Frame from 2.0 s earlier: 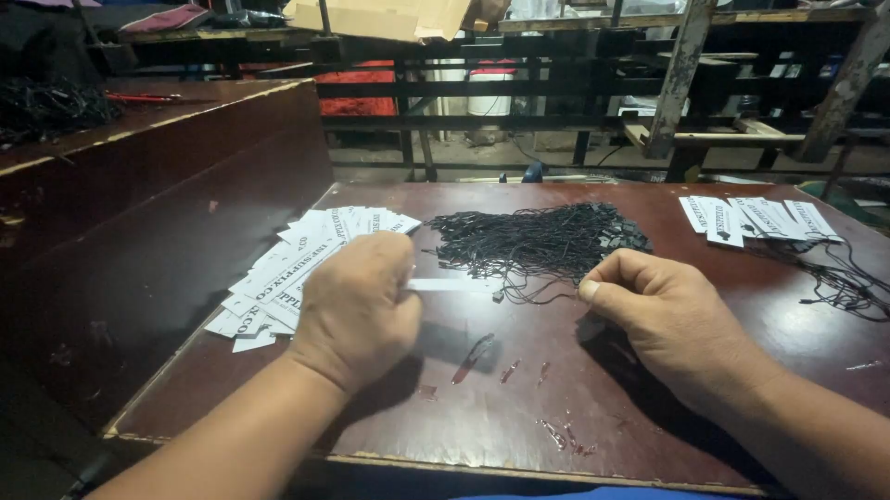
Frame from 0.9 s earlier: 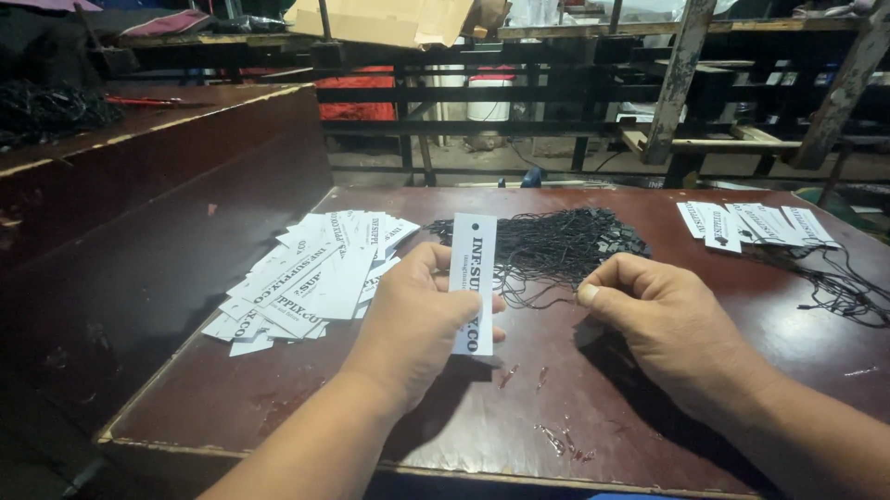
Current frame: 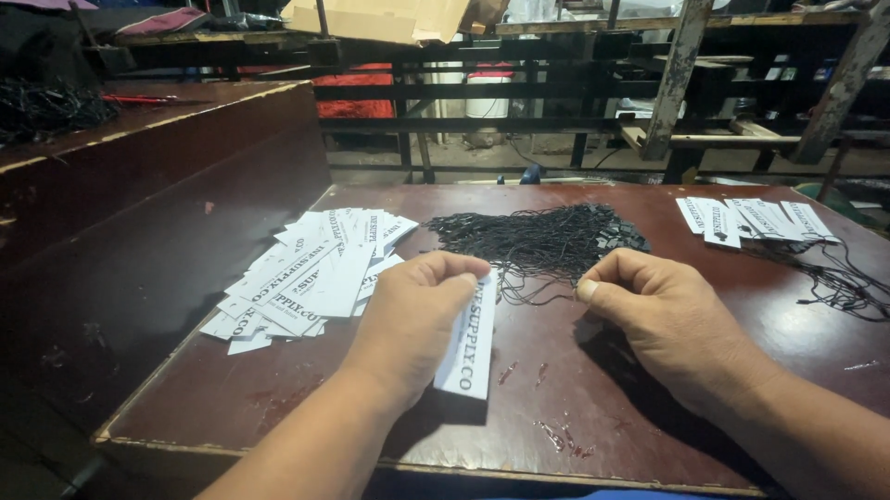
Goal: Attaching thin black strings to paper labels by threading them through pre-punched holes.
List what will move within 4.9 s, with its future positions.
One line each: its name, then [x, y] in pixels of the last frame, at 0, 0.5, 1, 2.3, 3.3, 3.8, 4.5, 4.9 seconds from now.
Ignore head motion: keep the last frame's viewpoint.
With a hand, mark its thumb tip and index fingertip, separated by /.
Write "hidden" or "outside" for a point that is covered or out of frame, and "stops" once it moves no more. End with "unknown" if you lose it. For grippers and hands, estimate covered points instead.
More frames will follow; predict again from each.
white printed paper label: [470, 333] [519, 358] [544, 378] [559, 377] [557, 385] [613, 379] [588, 364] [540, 360]
thin black string: [567, 282] [557, 282] [550, 288] [556, 291] [556, 297] [553, 298] hidden hidden
left hand: [470, 284]/[493, 283] [527, 297]/[533, 282] [546, 308]/[542, 284] [553, 306]/[527, 296] [545, 311]/[517, 318] [563, 318]/[538, 322] [561, 321]/[566, 304] [533, 324]/[546, 292]
right hand: [578, 286]/[586, 305] [581, 288]/[579, 305] [561, 309]/[566, 325] [567, 309]/[567, 328] [566, 308]/[579, 329] [560, 312]/[568, 334] [567, 304]/[573, 315] [557, 319]/[564, 337]

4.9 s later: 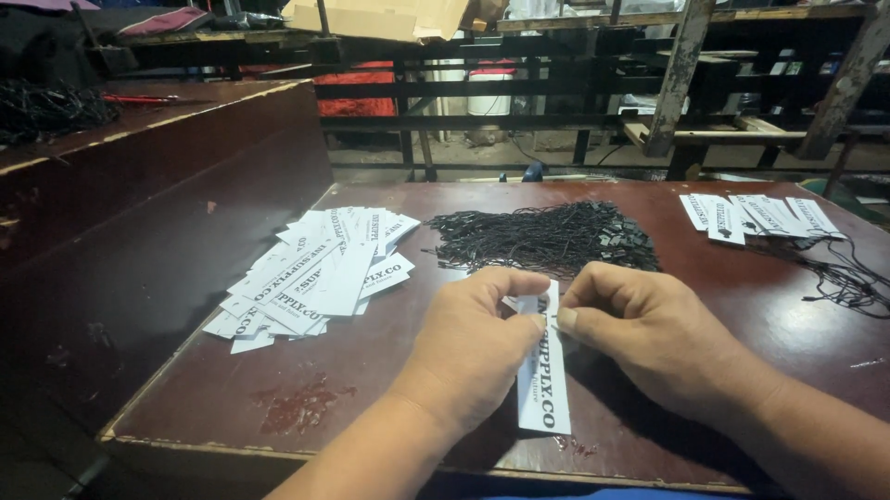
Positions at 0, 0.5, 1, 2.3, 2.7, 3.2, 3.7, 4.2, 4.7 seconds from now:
left hand: [536, 322]/[550, 290] [557, 314]/[556, 292] [568, 319]/[588, 304] [567, 323]/[581, 304] stops
right hand: [561, 317]/[567, 335] [562, 310]/[571, 331] [562, 319]/[567, 333] [570, 300]/[573, 318] [558, 317]/[568, 332] [558, 315]/[568, 330] [564, 303]/[569, 323] [560, 319]/[570, 329] [564, 314]/[570, 322]

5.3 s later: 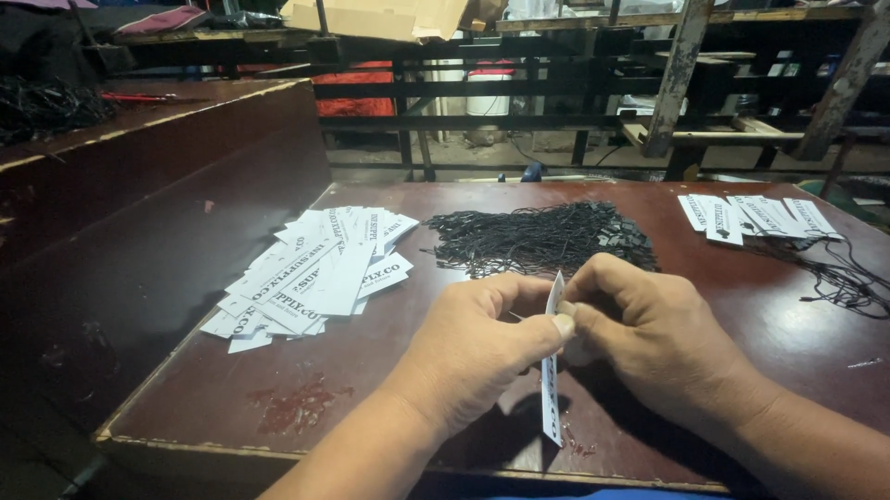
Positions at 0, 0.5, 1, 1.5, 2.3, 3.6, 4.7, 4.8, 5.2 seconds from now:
white printed paper label: [551, 361] [554, 367] [555, 368] [542, 364] [602, 377] [615, 285] [651, 241] stops
thin wire threading needle: [515, 315] [521, 320] hidden hidden hidden hidden [489, 265] [481, 263] [464, 259]
left hand: [571, 325]/[575, 305] [570, 332]/[585, 310] [571, 331]/[583, 311] [554, 295]/[568, 316] [543, 316]/[542, 325] [525, 304]/[524, 319] [478, 270]/[462, 270] [467, 262]/[458, 267] [451, 259]/[452, 263]
right hand: [571, 311]/[571, 316] [578, 292]/[578, 302] [574, 297]/[577, 305] [560, 305]/[567, 315] [552, 319]/[558, 334] [558, 330]/[609, 385] [599, 257]/[578, 305] [604, 255]/[582, 301] [601, 257]/[586, 302]

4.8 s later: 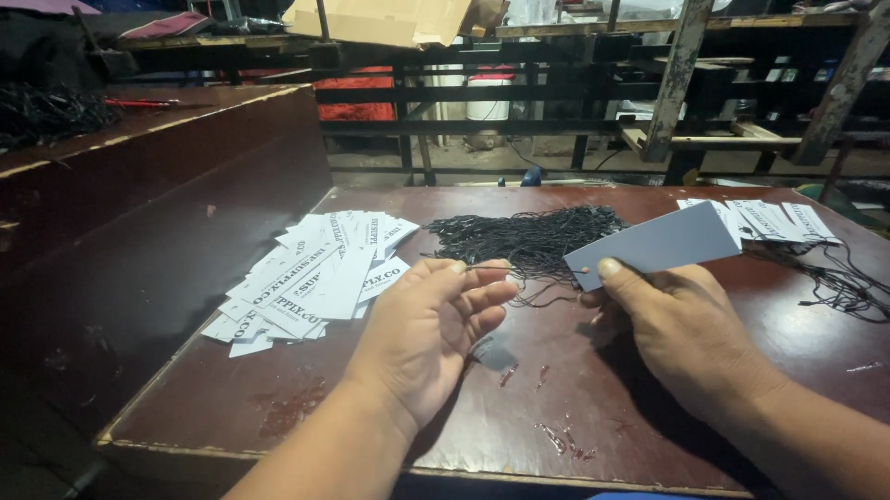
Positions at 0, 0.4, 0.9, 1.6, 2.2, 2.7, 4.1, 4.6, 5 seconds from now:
white printed paper label: [654, 246] [653, 243] [743, 218] [820, 207] [836, 202] [837, 199] [760, 195] [727, 220] [727, 220]
thin black string: [580, 275] [580, 278] [656, 255] [754, 259] [778, 265] [783, 263] hidden [770, 237] [770, 237]
left hand: [467, 267]/[459, 272] [452, 265]/[452, 268] [467, 269]/[449, 276] [514, 300]/[513, 304] [516, 298]/[514, 302] [515, 298]/[514, 303] [539, 331]/[542, 337] [534, 328]/[542, 334] [532, 327]/[539, 335]
right hand: [603, 261]/[582, 306] [601, 263]/[586, 307] [682, 244]/[668, 249] [758, 249]/[756, 241] [791, 249]/[784, 243] [807, 241]/[824, 219] [814, 209]/[800, 203] [842, 231]/[834, 209] [780, 275]/[749, 274]

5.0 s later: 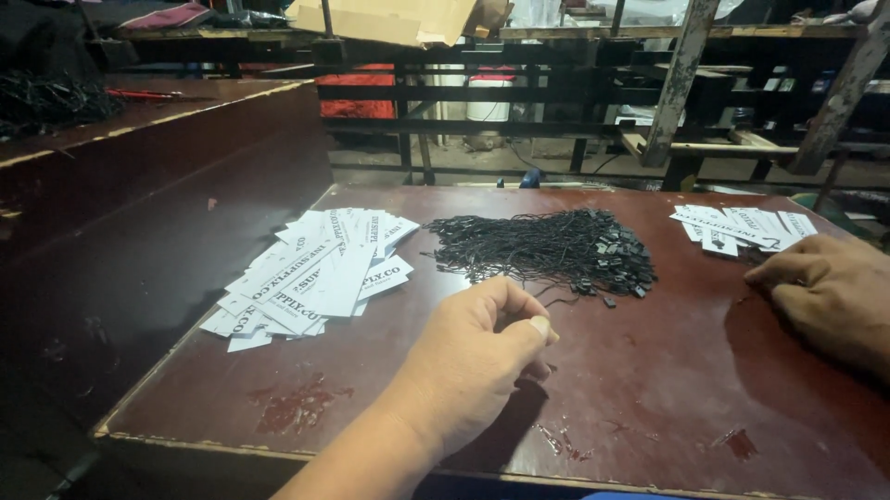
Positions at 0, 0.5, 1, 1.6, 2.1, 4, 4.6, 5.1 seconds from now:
right hand: [779, 283]/[748, 281] [774, 282]/[750, 286] [648, 306]/[638, 290] [645, 304]/[641, 293] [648, 301]/[641, 292] [623, 282]/[614, 270] [623, 294]/[613, 284] [644, 309]/[637, 305]

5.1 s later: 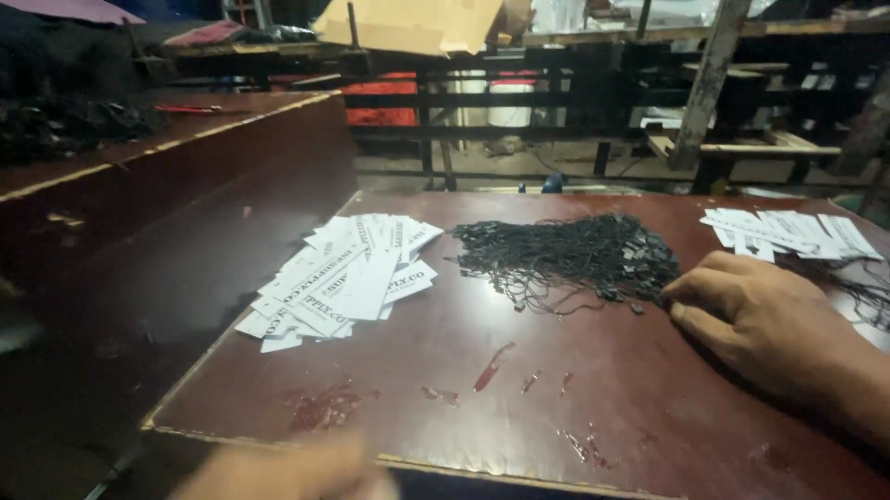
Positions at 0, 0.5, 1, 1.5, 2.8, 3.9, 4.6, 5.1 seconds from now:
thin black string: hidden hidden hidden hidden [690, 294] [682, 289] [698, 288] [721, 309]
left hand: [394, 447]/[366, 499] [481, 312]/[484, 326] [483, 306]/[486, 323] [485, 307]/[490, 326] [676, 336]/[655, 287] [643, 323]/[653, 293] [589, 314]/[606, 315] [578, 299]/[613, 269]
right hand: [675, 311]/[666, 307] [666, 321]/[654, 306] [662, 325]/[637, 316] [658, 314]/[673, 318] [716, 302]/[704, 294] [694, 303]/[688, 302] [718, 298]/[712, 300] [742, 294]/[728, 300]

